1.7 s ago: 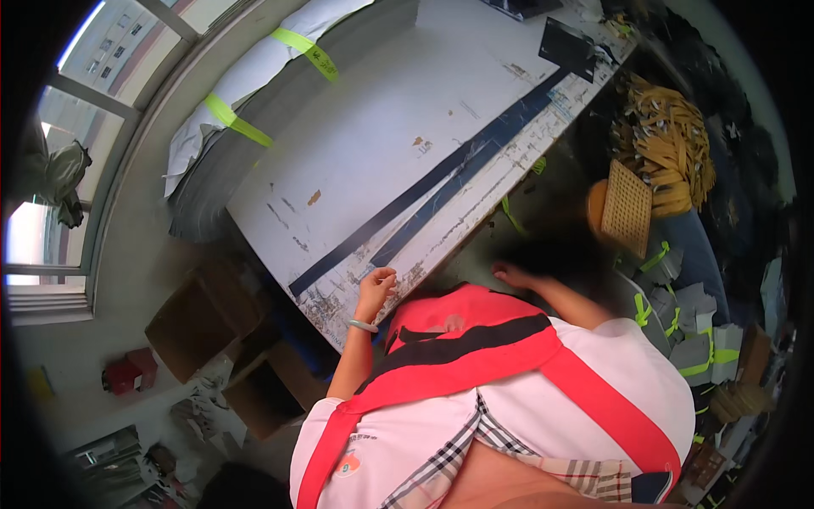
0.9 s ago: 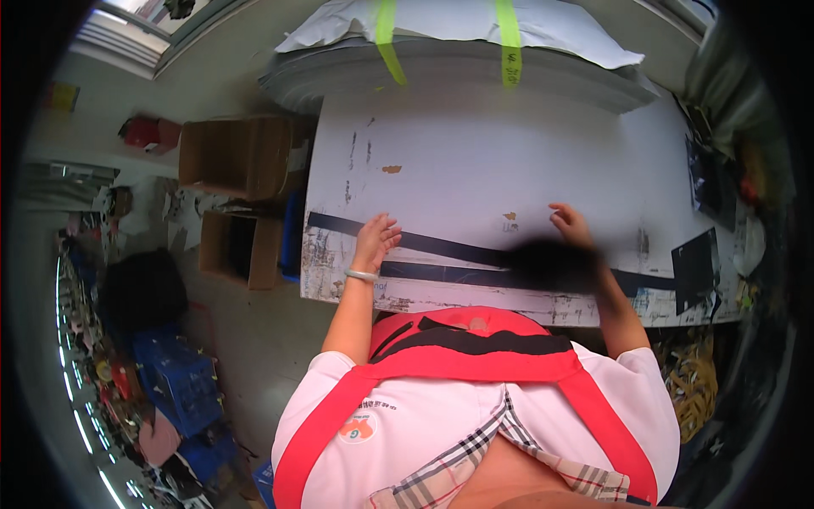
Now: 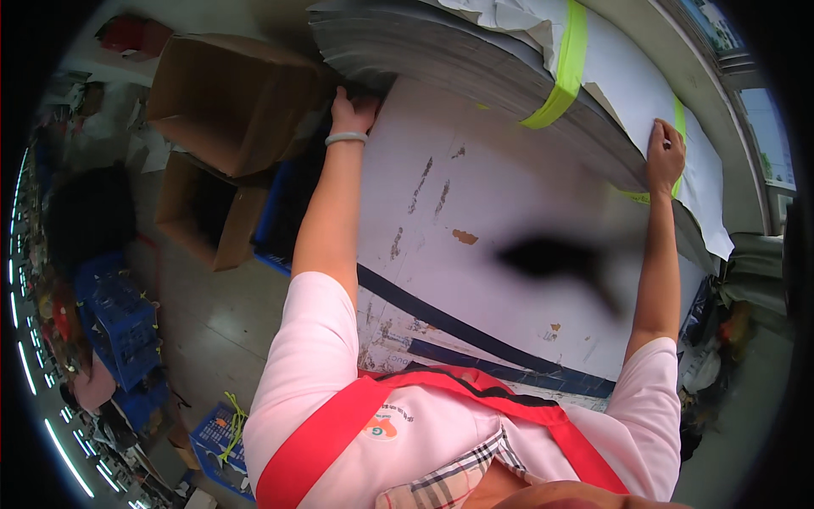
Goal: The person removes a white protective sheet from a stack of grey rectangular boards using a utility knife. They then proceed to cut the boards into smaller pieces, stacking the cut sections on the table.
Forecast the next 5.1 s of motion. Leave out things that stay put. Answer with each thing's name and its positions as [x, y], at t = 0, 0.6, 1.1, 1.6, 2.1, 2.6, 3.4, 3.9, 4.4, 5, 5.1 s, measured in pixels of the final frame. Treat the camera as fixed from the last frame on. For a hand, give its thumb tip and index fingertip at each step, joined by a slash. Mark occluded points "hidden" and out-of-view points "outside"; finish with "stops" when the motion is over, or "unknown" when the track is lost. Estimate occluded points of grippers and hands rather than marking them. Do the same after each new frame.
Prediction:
bundle of grey boards with white cover sheet and neon straps: [585, 102] [585, 102] [532, 58] [492, 49] [511, 58] [525, 67] [583, 104] [584, 107] [592, 110] stops
left hand: [342, 86]/[363, 85] [333, 64]/[366, 55] [317, 67]/[355, 54] [316, 61]/[352, 39] [323, 38]/[353, 25] [334, 35]/[357, 17] [341, 46]/[356, 38] [333, 51]/[351, 40] [335, 56]/[350, 45] [336, 44]/[361, 37] [328, 44]/[356, 36]
right hand: [659, 125]/[659, 120] [664, 135]/[663, 129] outside outside outside unknown

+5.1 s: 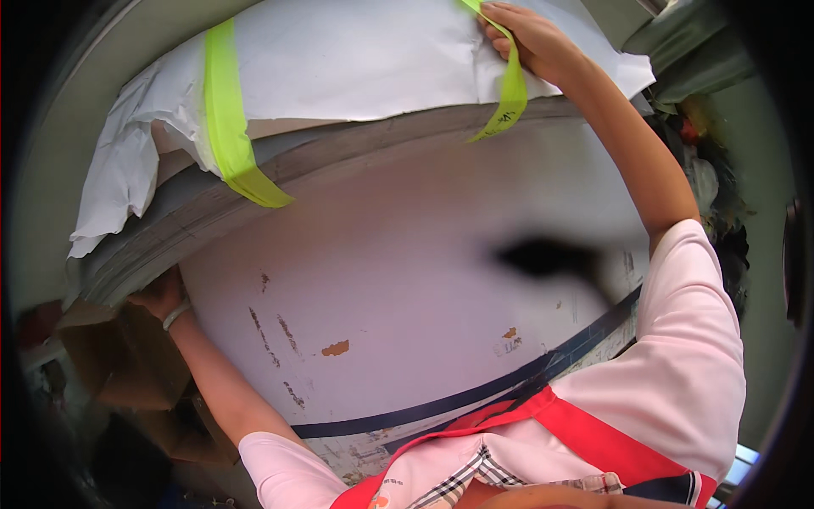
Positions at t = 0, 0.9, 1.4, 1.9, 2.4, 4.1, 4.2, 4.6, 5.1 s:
bundle of grey boards with white cover sheet and neon straps: [356, 95] [497, 156] [492, 69] [475, 62] [513, 94] stops
left hand: [120, 286]/[133, 249] [188, 309]/[197, 266] [213, 315]/[226, 236] [339, 270]/[321, 254] [421, 330]/[422, 320] [614, 130]/[622, 82] [614, 132]/[624, 85] [619, 131]/[628, 88] [602, 140]/[629, 94]
right hand: [488, 8]/[484, 23] [651, 121]/[652, 141] [625, 39]/[621, 48] [621, 34]/[615, 35] [510, 289]/[505, 279] [587, 141]/[585, 138] [589, 142]/[586, 138] stops

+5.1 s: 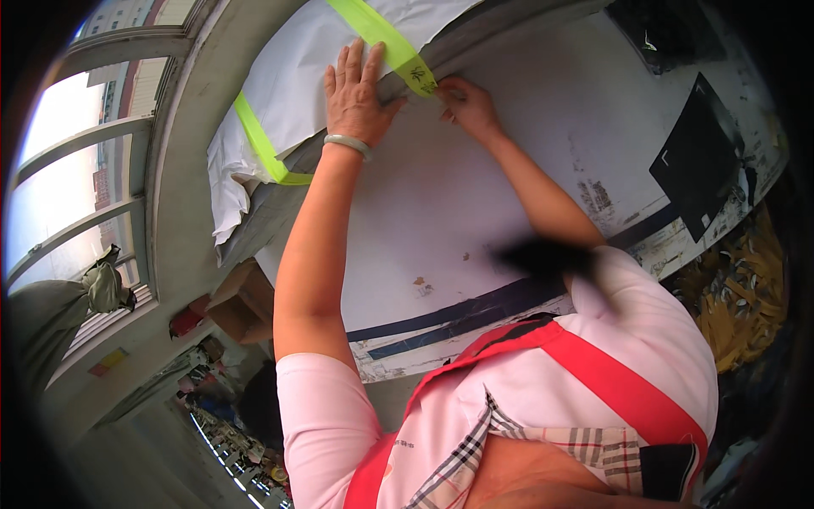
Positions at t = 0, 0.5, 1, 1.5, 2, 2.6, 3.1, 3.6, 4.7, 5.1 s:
left hand: [401, 96]/[381, 44] [402, 96]/[379, 43] [402, 94]/[377, 42] [403, 93]/[376, 36] [396, 92]/[368, 34] [422, 117]/[393, 70] [391, 91]/[354, 37] [391, 87]/[361, 35] [393, 95]/[355, 35] [391, 85]/[356, 34]
right hand: [438, 91]/[438, 87] [435, 88]/[436, 90] [428, 91]/[431, 91] [437, 89]/[442, 95] [438, 74]/[433, 83] [436, 81]/[437, 86] [427, 60]/[432, 82] [432, 65]/[434, 84] [432, 63]/[434, 83] [431, 71]/[433, 87]

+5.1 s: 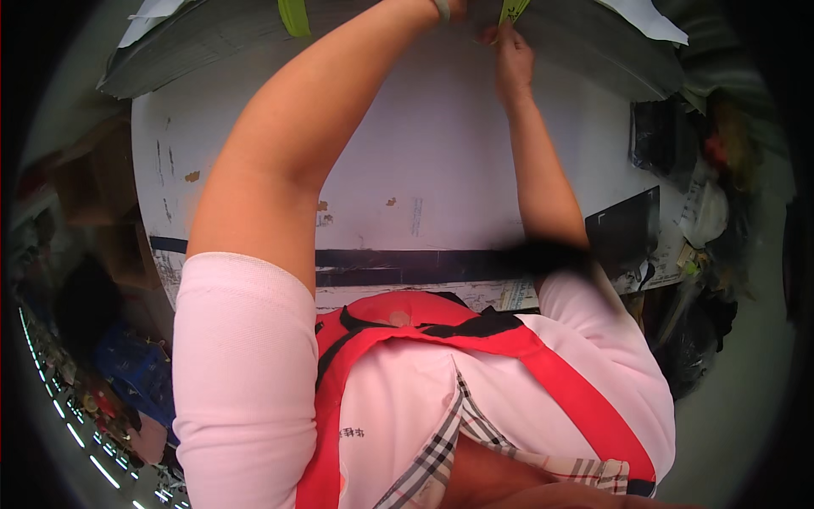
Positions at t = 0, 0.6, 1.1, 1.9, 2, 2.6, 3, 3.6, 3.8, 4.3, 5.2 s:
left hand: [471, 3]/outside [489, 60]/[485, 40] [495, 37]/[497, 52] [486, 29]/[487, 48] [484, 26]/[485, 45] [487, 30]/[486, 35] [465, 85]/[468, 80] [314, 121]/[318, 112] [300, 119]/[305, 110] [306, 135]/[312, 125] [286, 15]/outside
right hand: [506, 26]/[487, 36] [496, 40]/[492, 34] outside outside outside [537, 17]/[539, 8] [490, 39]/[496, 31] [388, 99]/[388, 87] [382, 75]/[383, 62] [439, 101]/[440, 91] [313, 18]/[326, 0]

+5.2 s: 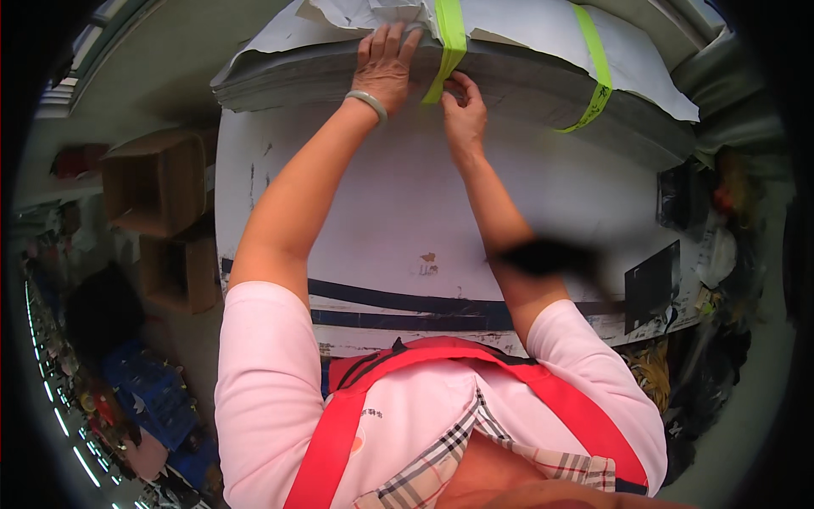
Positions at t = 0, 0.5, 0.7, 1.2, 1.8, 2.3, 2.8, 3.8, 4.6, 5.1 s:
left hand: [417, 80]/[420, 31] [417, 81]/[421, 31] [418, 82]/[422, 32] [417, 75]/[431, 28] [554, 106]/[578, 56] [561, 105]/[583, 57] [564, 107]/[585, 58] unknown
right hand: [448, 92]/[456, 77] [488, 132]/[493, 123] [577, 133]/[585, 132] [575, 119]/[576, 122] [560, 122]/[552, 121] [562, 113]/[550, 117] [576, 115]/[563, 126] [582, 115]/[564, 124] [580, 110]/[570, 118] [582, 120]/[568, 129]

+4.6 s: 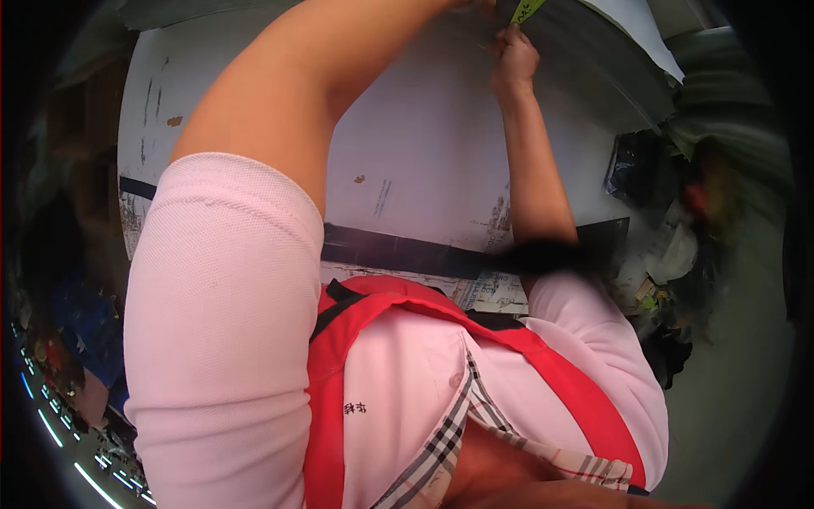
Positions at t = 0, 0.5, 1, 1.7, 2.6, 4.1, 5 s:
left hand: [489, 9]/outside [486, 41]/[492, 16] [518, 33]/[512, 32] [509, 26]/[509, 38] [497, 10]/[492, 30] [489, 54]/[488, 39] [332, 151]/[338, 143]
right hand: [515, 25]/[499, 32] [514, 34]/[492, 42] [506, 68]/[502, 53] [573, 24]/[583, 14] [580, 16]/[594, 10] [569, 20]/[585, 12] [443, 175]/[439, 169]

